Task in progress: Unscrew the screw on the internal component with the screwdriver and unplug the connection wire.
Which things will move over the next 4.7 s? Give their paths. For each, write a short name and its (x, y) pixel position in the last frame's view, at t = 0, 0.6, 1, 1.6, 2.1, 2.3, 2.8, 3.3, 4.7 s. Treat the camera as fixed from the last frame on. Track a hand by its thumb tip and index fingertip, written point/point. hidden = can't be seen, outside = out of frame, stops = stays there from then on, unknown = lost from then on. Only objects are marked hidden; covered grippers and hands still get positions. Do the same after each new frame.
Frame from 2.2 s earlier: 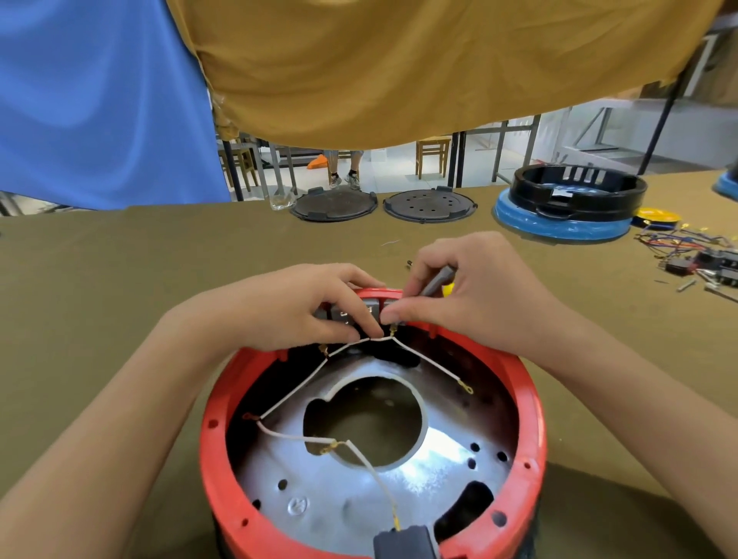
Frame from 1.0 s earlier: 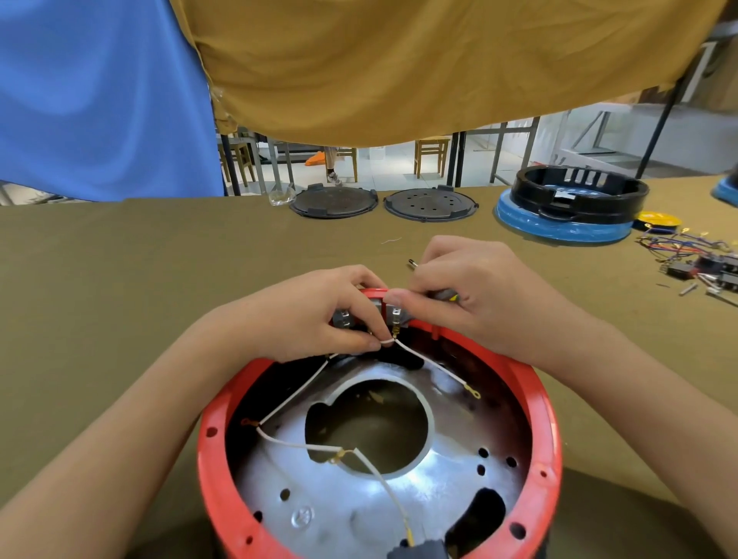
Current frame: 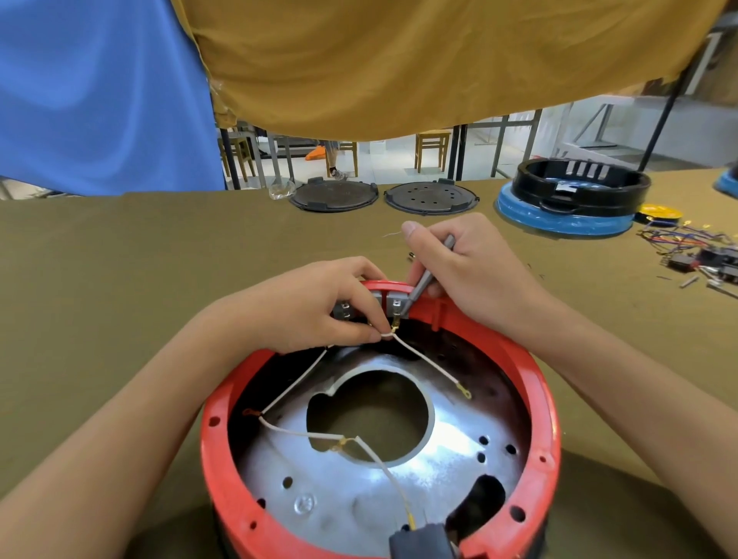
gray metal screwdriver: (426, 278) (430, 279) (436, 276) (412, 280) (407, 282) (410, 281) (401, 271) (403, 278) (398, 277)
left hand: (386, 339)/(401, 340) (379, 340)/(396, 338) (375, 332)/(367, 323) (371, 341)/(370, 337) (366, 337)/(365, 337) stops
right hand: (406, 219)/(412, 284) (415, 218)/(415, 282) (414, 219)/(419, 279) (374, 263)/(391, 291) (374, 256)/(391, 289) (378, 253)/(393, 287) (374, 240)/(392, 282) (368, 248)/(404, 285) (368, 244)/(410, 279)

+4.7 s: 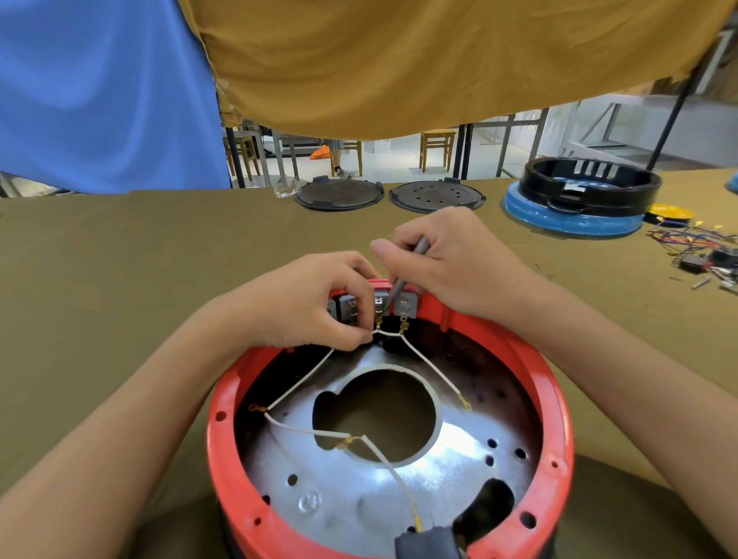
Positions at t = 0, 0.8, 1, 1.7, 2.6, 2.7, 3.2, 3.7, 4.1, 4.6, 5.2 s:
right hand: (375, 242)/(417, 278) (383, 234)/(407, 274) (377, 239)/(407, 279) (375, 239)/(409, 276) (381, 225)/(399, 271) (380, 228)/(399, 271) (379, 231)/(391, 274) (375, 242)/(399, 279) (378, 231)/(394, 273) (374, 253)/(393, 288) (382, 237)/(400, 280)

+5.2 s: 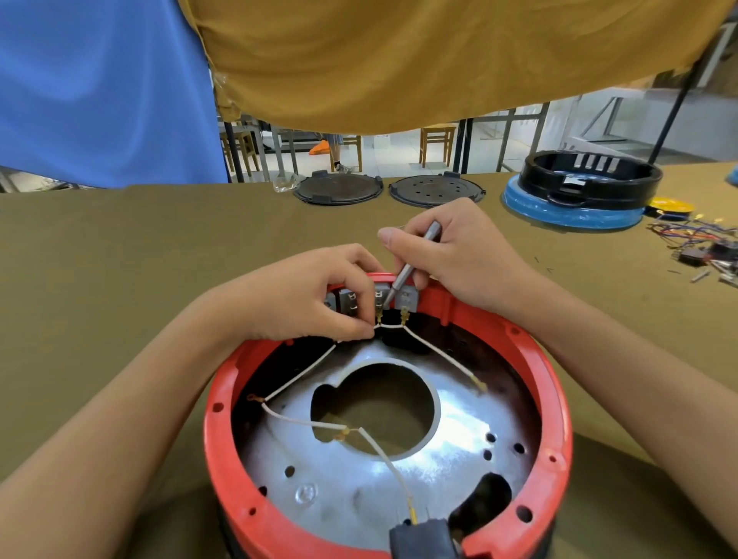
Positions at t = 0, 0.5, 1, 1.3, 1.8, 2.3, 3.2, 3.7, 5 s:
right hand: (380, 229)/(399, 272) (381, 230)/(401, 272) (382, 229)/(403, 272) (370, 248)/(408, 280) (376, 221)/(402, 263) (366, 234)/(415, 269) (382, 252)/(392, 277) (390, 296)/(396, 292) (383, 247)/(415, 273)

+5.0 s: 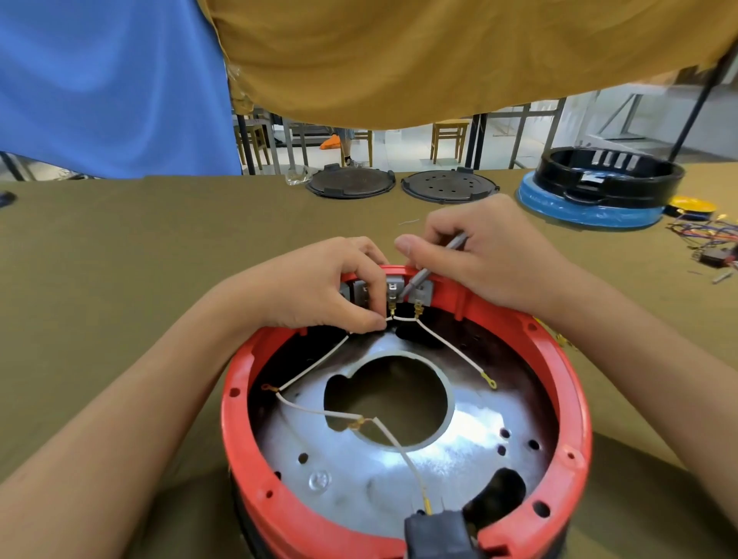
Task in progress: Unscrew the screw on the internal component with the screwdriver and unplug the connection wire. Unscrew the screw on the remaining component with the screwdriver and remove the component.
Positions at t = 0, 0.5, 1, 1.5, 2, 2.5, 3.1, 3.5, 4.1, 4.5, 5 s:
red round appliance housing: (406, 423) (404, 423) (400, 421) (401, 417) (400, 420) (408, 429) (406, 433) (409, 437) (414, 409) (410, 400) (403, 398)
gray metal screwdriver: (429, 267) (418, 257) (509, 239) hidden hidden hidden hidden hidden hidden hidden (634, 412)
white wire harness with brass terminals: (347, 338) (347, 337) (345, 335) (348, 330) (342, 336) (348, 354) (338, 358) (348, 384) (330, 436) (366, 401) (407, 406)
left hand: (387, 327)/(386, 325) (385, 326)/(384, 324) (390, 316)/(388, 317) (366, 284)/(390, 260) (363, 279)/(384, 266) (360, 282)/(383, 268) (362, 282)/(388, 271) (368, 281)/(392, 272) (354, 274)/(377, 266) (350, 270)/(374, 258) (336, 273)/(321, 256)
right hand: (399, 239)/(430, 266) (386, 223)/(436, 239) (495, 199)/(503, 244) (510, 320)/(520, 323) (401, 314)/(390, 318) (406, 317)/(391, 326) (394, 320)/(381, 322) (411, 334)/(401, 350) (393, 364)/(367, 376) (422, 315)/(408, 314) (452, 306)/(431, 294)

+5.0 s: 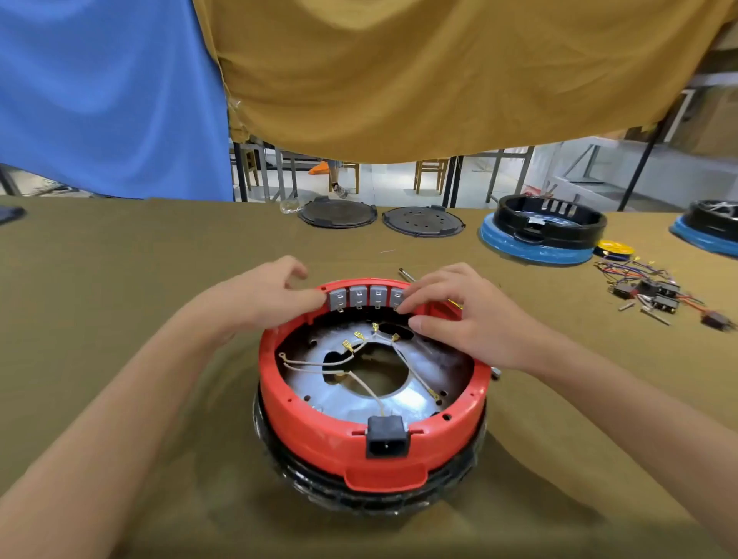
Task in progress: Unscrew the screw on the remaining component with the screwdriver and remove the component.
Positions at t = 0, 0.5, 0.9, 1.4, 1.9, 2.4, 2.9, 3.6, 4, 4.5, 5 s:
red round appliance housing: (372, 390) (372, 388) (382, 384) (394, 373) (408, 375) (408, 378) (412, 377) (410, 379) (409, 373) (406, 372) (402, 372)
white wire harness with brass terminals: (352, 355) (352, 355) (352, 355) (352, 355) (413, 352) (408, 352) (411, 355) (416, 345) (452, 371) (458, 351) (418, 276)
left hand: (325, 292)/(313, 278) (323, 296)/(338, 291) (303, 319)/(302, 323) (325, 281)/(332, 277) (330, 292)/(347, 286) (327, 290)/(345, 285) (327, 293)/(346, 285) (329, 291)/(346, 284) (329, 292)/(347, 285) (326, 291)/(346, 286) (322, 294)/(342, 284)
right hand: (411, 319)/(396, 310) (449, 314)/(416, 309) (440, 302)/(412, 285) (395, 311)/(385, 285) (333, 311)/(339, 312) (338, 309)/(347, 325) (335, 312)/(344, 325) (340, 284)/(347, 298) (445, 345)/(369, 293) (431, 309)/(424, 329) (436, 239)/(435, 262)

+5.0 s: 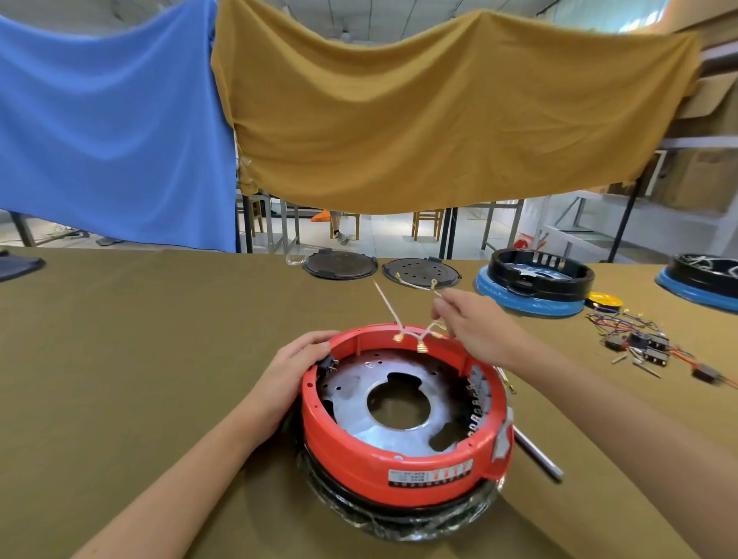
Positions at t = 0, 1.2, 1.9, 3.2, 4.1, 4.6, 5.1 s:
red round appliance housing: (404, 426) (380, 442) (376, 449) (390, 433) stops
white wire harness with brass terminals: (417, 332) (462, 349) (514, 344) stops
left hand: (327, 348)/(346, 338) (307, 372)/(344, 340) (303, 363)/(332, 343) (332, 350)/(332, 354) (343, 343)/(358, 336) stops
right hand: (433, 297)/(433, 318) (466, 338)/(458, 336) (413, 354)/(405, 344) (411, 355)/(420, 329) (351, 340)/(366, 336) stops

